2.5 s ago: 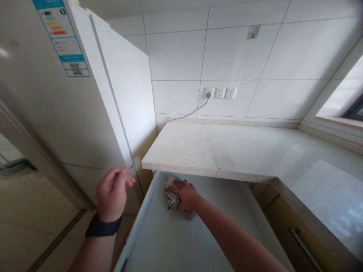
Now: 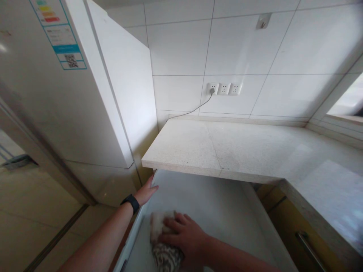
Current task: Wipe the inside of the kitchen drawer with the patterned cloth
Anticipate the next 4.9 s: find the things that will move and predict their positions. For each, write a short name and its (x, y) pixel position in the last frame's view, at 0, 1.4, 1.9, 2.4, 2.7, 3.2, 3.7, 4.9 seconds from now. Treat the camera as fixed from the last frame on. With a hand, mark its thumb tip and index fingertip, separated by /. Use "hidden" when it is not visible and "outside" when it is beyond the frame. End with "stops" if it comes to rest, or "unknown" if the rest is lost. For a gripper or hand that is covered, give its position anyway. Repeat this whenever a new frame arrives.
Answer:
patterned cloth: (166, 244) (167, 202) (165, 212) (161, 222) (169, 190) (168, 191) (169, 192) (168, 198)
right hand: (176, 265)/(161, 236) (176, 216)/(164, 201) (172, 234)/(161, 211) (171, 238)/(158, 219) (173, 204)/(168, 186) (171, 206)/(168, 186) (170, 208)/(168, 187) (169, 216)/(166, 193)

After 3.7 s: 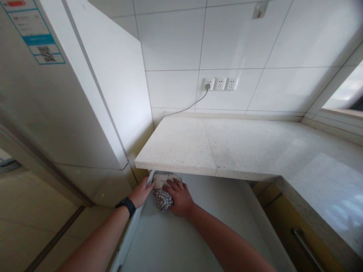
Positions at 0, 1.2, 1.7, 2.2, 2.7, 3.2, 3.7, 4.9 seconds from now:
patterned cloth: (164, 193) (163, 199) (162, 235) (168, 192) (155, 247) (167, 194) (170, 206) (172, 184)
right hand: (165, 209)/(163, 188) (165, 217)/(161, 194) (168, 252)/(158, 229) (170, 209)/(166, 186) outside/(157, 264) (171, 214)/(165, 192) (178, 226)/(169, 203) (171, 193)/(173, 176)

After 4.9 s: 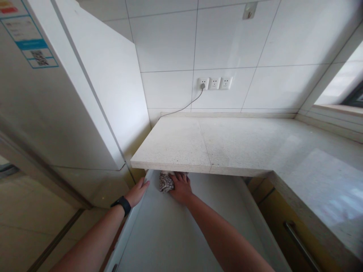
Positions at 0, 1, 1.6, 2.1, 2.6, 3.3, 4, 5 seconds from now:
patterned cloth: (168, 182) (172, 183) (170, 211) (163, 229) (172, 213) (172, 213) (167, 232) (162, 228)
right hand: (168, 191)/(169, 175) (175, 193)/(173, 177) (172, 232)/(171, 208) (154, 249)/(161, 208) (167, 221)/(165, 204) (170, 234)/(160, 207) (168, 253)/(154, 230) (162, 247)/(151, 222)

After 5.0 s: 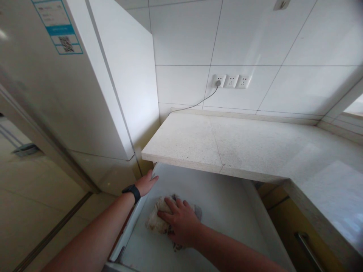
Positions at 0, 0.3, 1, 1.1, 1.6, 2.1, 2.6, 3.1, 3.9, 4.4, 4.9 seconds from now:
patterned cloth: (168, 221) (165, 230) (173, 192) (177, 180) (171, 177) (155, 232) (161, 201) (150, 182) (162, 177) (155, 185) (160, 184)
left hand: (158, 177)/(156, 174) (153, 181)/(155, 174) (156, 181)/(157, 174) (155, 182)/(157, 174) (155, 176)/(152, 165) (154, 153)/(158, 161) (164, 144)/(156, 137) (166, 145)/(159, 136) stops
right hand: (167, 238)/(158, 214) (162, 253)/(153, 222) (173, 200)/(167, 183) (176, 185)/(172, 172) (169, 180)/(166, 169) (153, 261)/(141, 242) (159, 214)/(152, 197) (151, 190)/(145, 174) (163, 177)/(161, 164) (156, 189)/(157, 172) (161, 190)/(160, 174)

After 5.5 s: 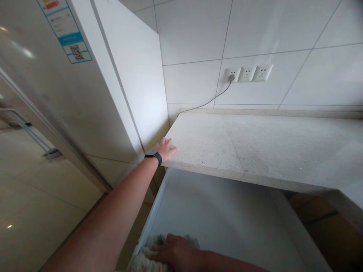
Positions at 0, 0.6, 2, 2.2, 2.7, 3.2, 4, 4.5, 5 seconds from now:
patterned cloth: (156, 255) (143, 256) (163, 237) (163, 235) (173, 208) (164, 238) (179, 239) (177, 225) (177, 223)
right hand: outside/(147, 259) outside/(154, 269) (163, 251)/(156, 227) (161, 247)/(157, 223) (171, 218)/(165, 200) (168, 255)/(157, 229) (183, 261)/(168, 235) (179, 241)/(168, 217) unknown

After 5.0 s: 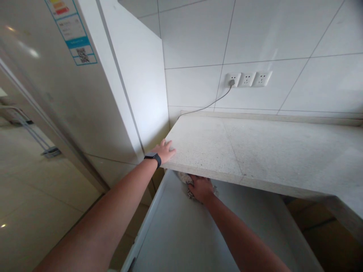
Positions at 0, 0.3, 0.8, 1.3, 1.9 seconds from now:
patterned cloth: (174, 226) (174, 224) (182, 202) (169, 246) (193, 183)

